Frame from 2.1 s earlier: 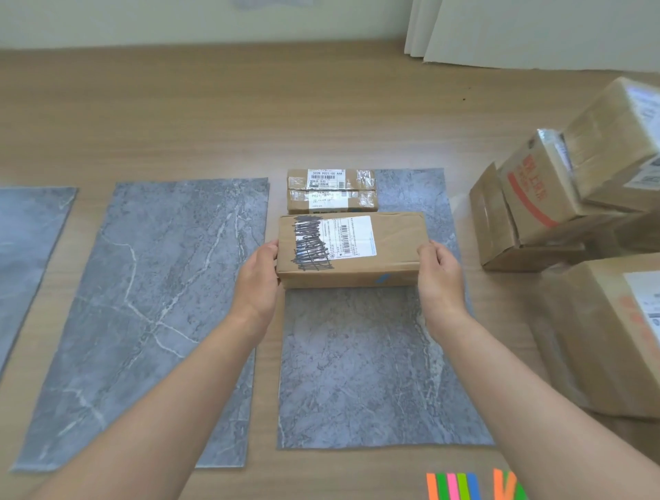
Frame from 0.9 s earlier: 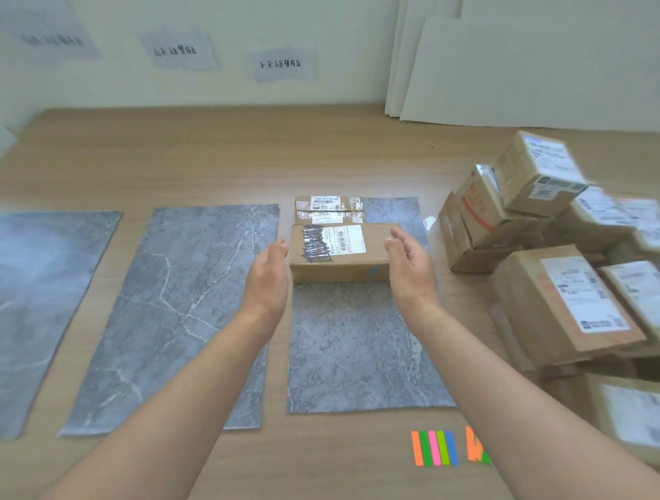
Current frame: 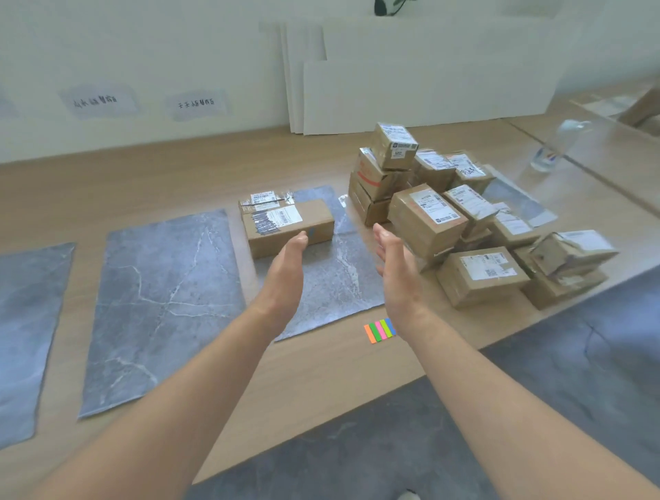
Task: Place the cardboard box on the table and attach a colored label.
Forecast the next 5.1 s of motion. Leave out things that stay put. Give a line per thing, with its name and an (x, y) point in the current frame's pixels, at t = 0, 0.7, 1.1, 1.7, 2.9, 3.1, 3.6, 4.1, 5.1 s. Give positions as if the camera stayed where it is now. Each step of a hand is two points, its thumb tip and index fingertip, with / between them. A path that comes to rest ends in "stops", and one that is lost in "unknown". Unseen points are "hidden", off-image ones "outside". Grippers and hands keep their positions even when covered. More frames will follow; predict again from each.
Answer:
brown cardboard box with torn white label: (482, 276) (482, 276) (482, 276) (486, 274) (512, 261) (518, 250) (449, 247) (310, 299) (254, 358)
left hand: (306, 235)/(307, 226) (469, 238)/(467, 234) (502, 252)/(512, 257) (473, 254)/(492, 259) (497, 239)/(518, 249) (505, 229)/(524, 235) (426, 238)/(454, 244) (241, 307)/(271, 306) (209, 378)/(227, 368)
right hand: (383, 233)/(374, 221) (543, 244)/(521, 236) (566, 249)/(542, 245) (545, 254)/(527, 255) (585, 244)/(568, 261) (598, 229)/(574, 248) (518, 212)/(500, 223) (366, 258)/(351, 273) (266, 309)/(268, 324)

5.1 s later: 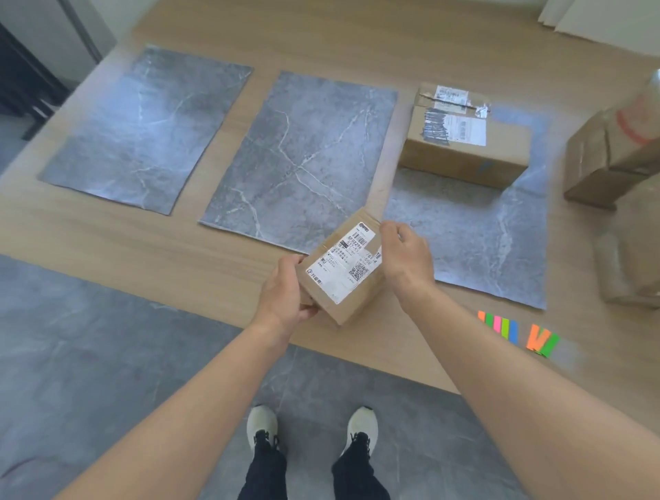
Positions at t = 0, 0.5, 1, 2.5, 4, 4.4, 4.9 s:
lime green sticky tab: hidden hidden hidden (502, 330) (532, 299) (499, 299) (430, 303)
left hand: (296, 258)/(316, 260) (295, 259)/(310, 271) (294, 252)/(306, 270) (514, 310)/(514, 320) (514, 331)/(511, 325) (496, 305)/(492, 308) (427, 302)/(427, 307)
right hand: (387, 226)/(378, 243) (369, 224)/(352, 243) (391, 236)/(400, 224) (499, 347)/(502, 327) (535, 313)/(541, 308) (504, 320)/(513, 313) (460, 308)/(462, 284)

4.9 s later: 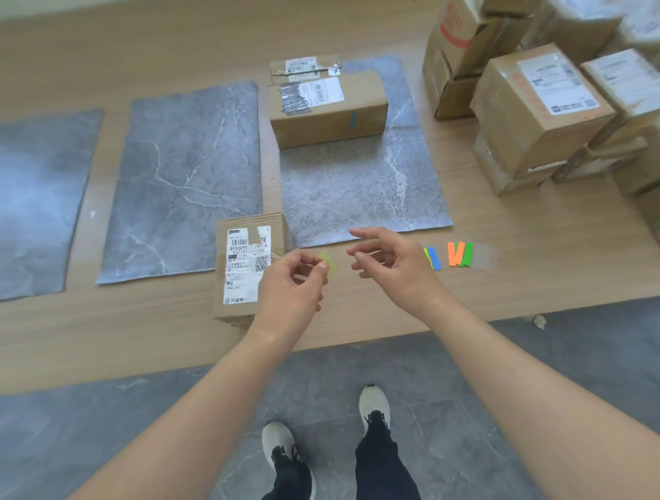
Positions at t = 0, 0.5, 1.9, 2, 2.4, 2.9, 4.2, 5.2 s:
brown cardboard box with torn white label: (251, 266) (251, 266) (251, 266) (251, 266) (253, 270) (203, 245) (213, 102) (221, 97)
lime green sticky tab: (326, 263) (282, 308) (282, 313) (281, 314) (278, 316) (227, 297) (231, 128) (235, 117)
left hand: (323, 263)/(325, 268) (269, 309)/(270, 314) (201, 329)/(221, 336) (192, 320)/(214, 329) (187, 285)/(220, 276) (118, 264)/(150, 260) (164, 96)/(185, 92) (151, 37)/(160, 40)
right hand: (359, 255)/(352, 232) (299, 284)/(283, 271) (273, 318)/(278, 302) (257, 307)/(274, 288) (278, 266)/(263, 275) (224, 249)/(206, 249) (218, 85)/(219, 80) (203, 27)/(231, 34)

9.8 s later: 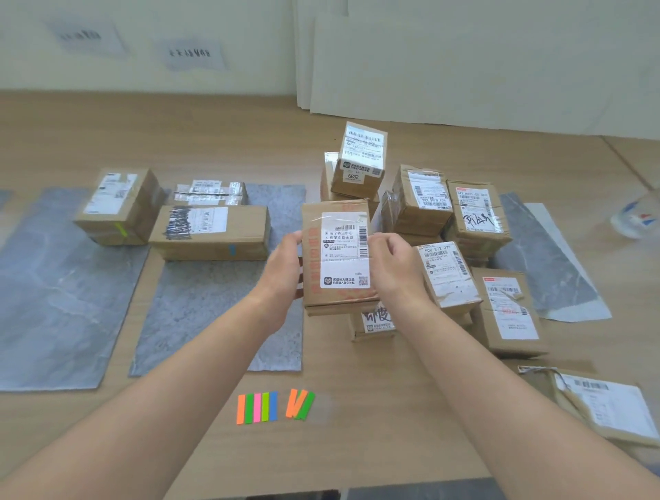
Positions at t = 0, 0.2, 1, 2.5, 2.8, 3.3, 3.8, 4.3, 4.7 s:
cardboard box with orange print and white label: (339, 256) (309, 253) (46, 289) (13, 425) stops
left hand: (299, 235)/(322, 243) (258, 232)/(283, 241) outside outside outside outside/(28, 359) (170, 384)/(197, 381) (235, 402)/(247, 389) (229, 409)/(247, 397)
right hand: (374, 236)/(362, 243) (337, 234)/(326, 240) (33, 266)/(36, 277) outside (8, 415)/outside (113, 399)/(114, 389) (245, 403)/(238, 393) (263, 413)/(260, 400) (255, 426)/(254, 403)

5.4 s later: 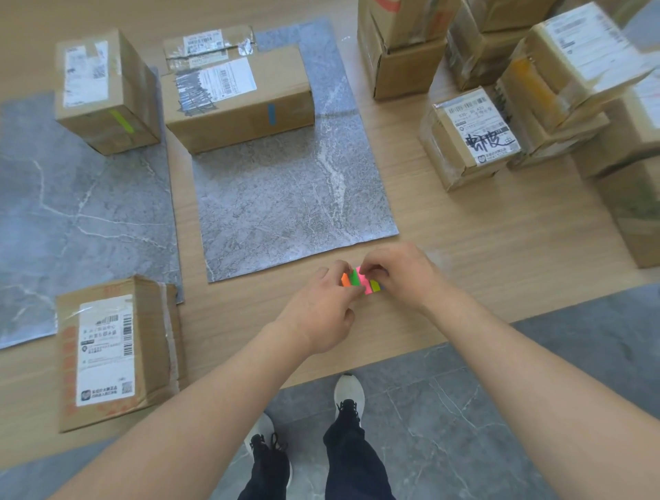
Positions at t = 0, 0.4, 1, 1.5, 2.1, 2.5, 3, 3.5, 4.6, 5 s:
cardboard box with orange print and white label: (115, 352) (115, 352) (115, 352) (115, 352) (115, 352) (115, 352) (115, 352) (115, 352) outside outside
pink sticky tab: (364, 280) (374, 235) (260, 289) (129, 378) (106, 450) (121, 435) (118, 432) (115, 429) outside outside
left hand: (346, 306)/(367, 284) (352, 302)/(363, 279) (270, 290)/(268, 291) (134, 384)/(141, 381) (111, 442)/(117, 459) (124, 428)/(131, 443) (120, 444)/(130, 454) outside/(12, 425) outside unknown
right hand: (370, 275)/(360, 274) (389, 237)/(387, 235) (275, 304)/(272, 283) (199, 358)/(179, 333) (118, 426)/(112, 409) (133, 421)/(138, 420) (141, 406)/(137, 407) (87, 399)/(131, 357) outside outside

